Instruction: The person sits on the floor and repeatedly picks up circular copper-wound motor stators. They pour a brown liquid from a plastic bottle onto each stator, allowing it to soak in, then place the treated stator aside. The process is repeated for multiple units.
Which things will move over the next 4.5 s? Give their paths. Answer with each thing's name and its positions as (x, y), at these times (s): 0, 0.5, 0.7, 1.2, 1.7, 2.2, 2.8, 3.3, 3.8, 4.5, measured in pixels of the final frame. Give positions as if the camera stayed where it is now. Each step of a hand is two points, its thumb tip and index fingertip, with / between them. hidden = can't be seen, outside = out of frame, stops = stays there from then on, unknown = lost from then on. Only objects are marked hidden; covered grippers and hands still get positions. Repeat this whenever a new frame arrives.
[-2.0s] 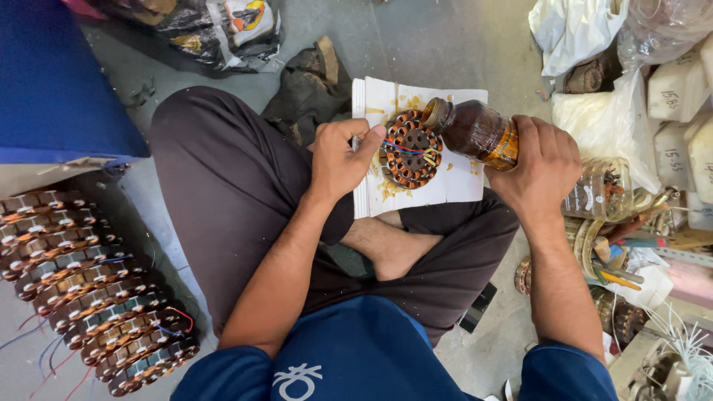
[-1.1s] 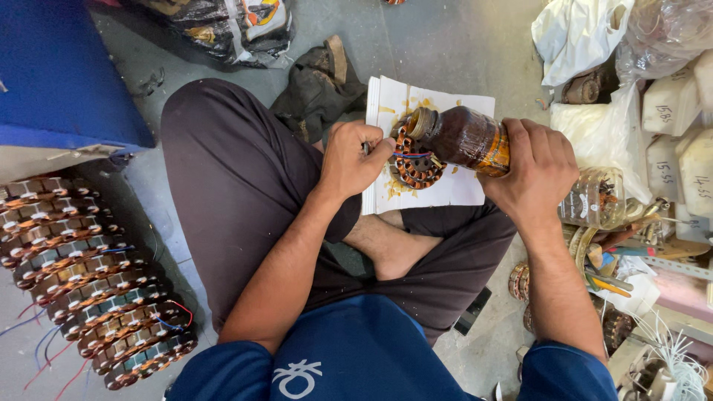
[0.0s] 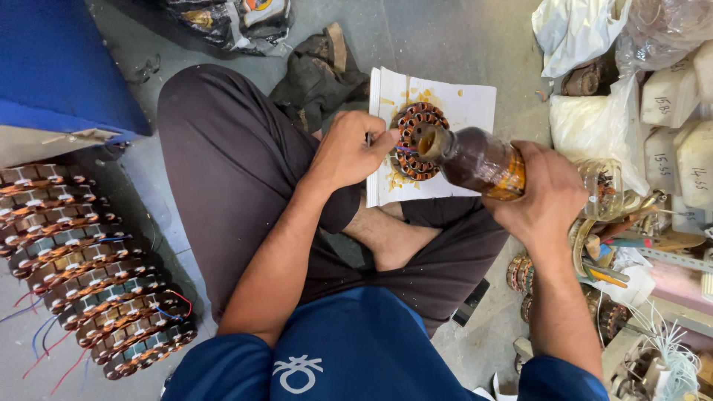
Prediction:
plastic bottle of brown liquid: (479, 162) (469, 187) (470, 192) (477, 199) (488, 198) (493, 186) (556, 139) (526, 146) (519, 151) (530, 146)
copper-wound motor stator: (418, 141) (421, 142) (421, 142) (421, 144) (421, 146) (422, 149) (425, 154) (423, 158) (423, 158) (415, 154)
stained white paper pad: (431, 139) (431, 139) (431, 139) (431, 139) (431, 139) (431, 139) (431, 139) (433, 158) (433, 160) (428, 152)
left hand: (396, 132)/(373, 144) (398, 124)/(374, 139) (397, 125)/(373, 140) (396, 124)/(374, 140) (395, 125)/(372, 142) (394, 128)/(371, 146) (387, 125)/(366, 149) (356, 104)/(377, 124) (369, 103)/(387, 115) (351, 89)/(387, 102)
right hand: (491, 185)/(513, 145) (486, 208)/(505, 168) (488, 211)/(506, 172) (499, 222)/(513, 183) (507, 219)/(523, 186) (508, 210)/(528, 179) (507, 144)/(561, 133) (491, 142)/(520, 137) (490, 164)/(538, 157) (400, 198)/(431, 101)

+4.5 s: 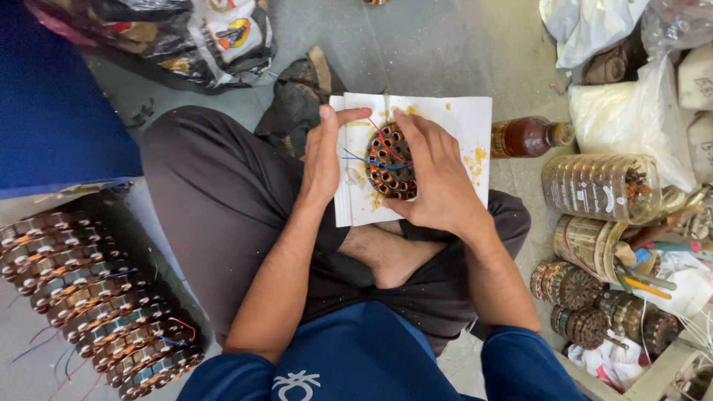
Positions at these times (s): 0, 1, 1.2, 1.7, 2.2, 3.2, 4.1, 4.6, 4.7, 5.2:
copper-wound motor stator: (399, 162) outside outside (385, 14) stops
copper-wound motor stator: hidden hidden hidden hidden hidden (429, 88) (409, 178) (410, 171) stops
stained white paper pad: (411, 158) (399, 155) (392, 155) (390, 154) (385, 156) (397, 181) (412, 170) stops
left hand: (323, 109)/(366, 114) (328, 92)/(357, 100) (329, 90)/(357, 98) (338, 89)/(357, 99) (355, 111)/(357, 101) (361, 128)/(360, 129) (362, 142)/(374, 120) (365, 143)/(367, 126) (365, 143)/(367, 124) (366, 170)/(363, 151)
right hand: (388, 206)/(401, 111) outside outside outside outside (416, 139)/(473, 36) (405, 224)/(442, 146) (383, 209)/(448, 123) (385, 205)/(440, 120) (402, 205)/(452, 111)

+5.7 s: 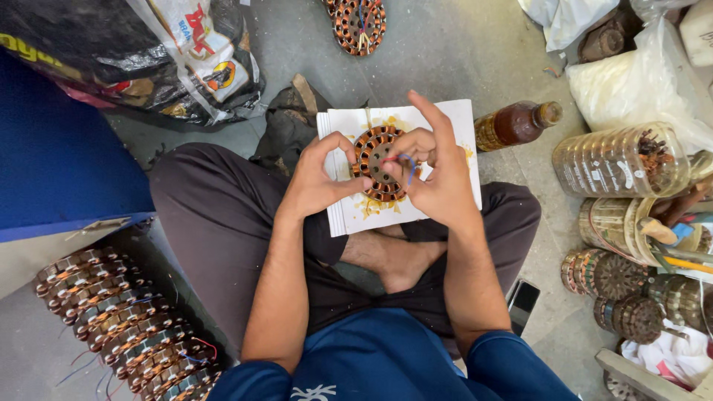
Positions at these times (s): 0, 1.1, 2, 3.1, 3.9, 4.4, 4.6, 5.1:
plastic bottle of brown liquid: (514, 125) (514, 131) (457, 173) (454, 169) (462, 174) (470, 174) (465, 162) (457, 150)
left hand: (368, 182)/(348, 162) (361, 161)/(349, 168) (358, 153)/(348, 162) (359, 153)/(347, 162) (356, 152)/(343, 161) (357, 152)/(342, 162) (355, 155)/(340, 163) (355, 156)/(334, 168)
right hand: (384, 166)/(413, 92) (472, 143)/(515, 126) (478, 186)/(485, 149) (484, 180)/(489, 143) (487, 190)/(494, 152) (491, 191)/(499, 153) (487, 182)/(498, 145) (484, 164)/(494, 132)

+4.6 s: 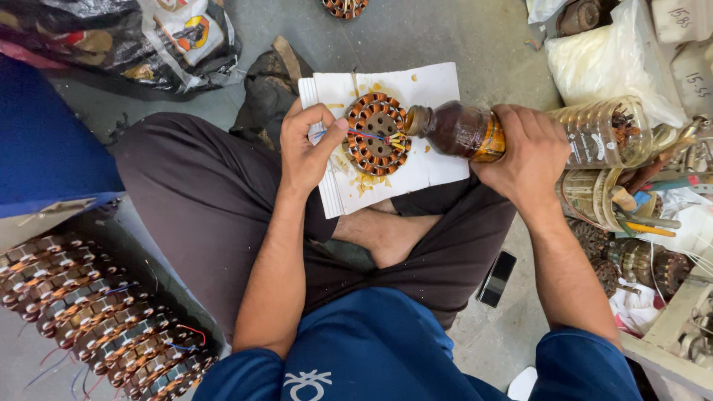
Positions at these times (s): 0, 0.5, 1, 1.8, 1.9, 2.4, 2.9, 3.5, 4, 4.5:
plastic bottle of brown liquid: (459, 130) (451, 117) (445, 106) (427, 108) (427, 104) (422, 119) (422, 132) (424, 143) (438, 152) (454, 152)
left hand: (345, 124)/(329, 133) (345, 124)/(322, 138) (344, 126)/(321, 139) (348, 144)/(323, 147) (348, 145)/(325, 147) (348, 146)/(326, 147) (348, 149)/(326, 149) (347, 117)/(325, 132) stops
right hand: (480, 151)/(493, 111) (478, 132)/(490, 97) (471, 123)/(480, 88) (457, 115)/(465, 80) (459, 117)/(464, 82) (456, 123)/(457, 87) (458, 132)/(457, 99) (461, 146)/(462, 113) (464, 158)/(470, 123) (481, 161)/(484, 125)

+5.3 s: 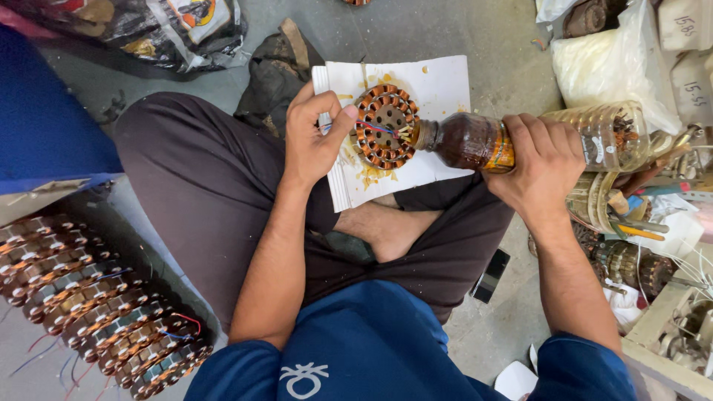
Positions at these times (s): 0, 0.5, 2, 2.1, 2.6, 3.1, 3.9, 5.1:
plastic bottle of brown liquid: (469, 141) (473, 151) (467, 105) (465, 100) (454, 90) (443, 85) (429, 105) (429, 148)
left hand: (354, 109)/(332, 123) (353, 107)/(329, 122) (355, 110)/(330, 126) (354, 109)/(329, 126) (354, 112)/(328, 127) (353, 123)/(326, 132) (354, 145)/(338, 142) (342, 115)/(331, 116)
right hand: (492, 155)/(510, 124) (499, 163)/(512, 132) (500, 122)/(506, 88) (499, 119)/(505, 85) (488, 108)/(492, 71) (477, 102)/(481, 64) (464, 114)/(467, 77) (461, 156)/(465, 121)

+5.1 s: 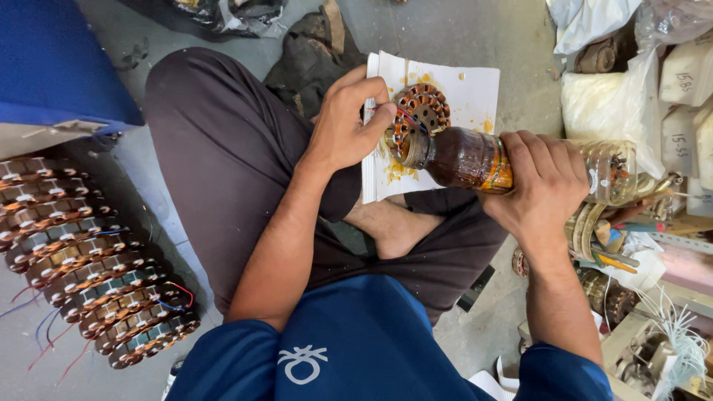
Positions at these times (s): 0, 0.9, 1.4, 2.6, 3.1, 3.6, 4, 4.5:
plastic bottle of brown liquid: (463, 158) (479, 179) (494, 167) (512, 133) (511, 145) stops
copper-wound motor stator: (418, 121) (416, 125) (415, 128) (400, 139) (389, 147) (375, 132) outside outside
stained white paper pad: (430, 127) (428, 129) (427, 129) (424, 148) (409, 152) (404, 148) (400, 147) (406, 150)
left hand: (388, 108)/(377, 107) (385, 109)/(373, 108) (383, 113)/(372, 111) (323, 70)/(362, 75) (346, 105)/(353, 82) (349, 109)/(354, 77) (343, 84)/(344, 49) (312, 54)/(314, 37)
right hand: (491, 172)/(506, 139) (503, 195)/(519, 164) (515, 185)/(530, 159) (482, 137)/(521, 122) (387, 200)/(459, 143) (368, 178)/(406, 77) outside outside

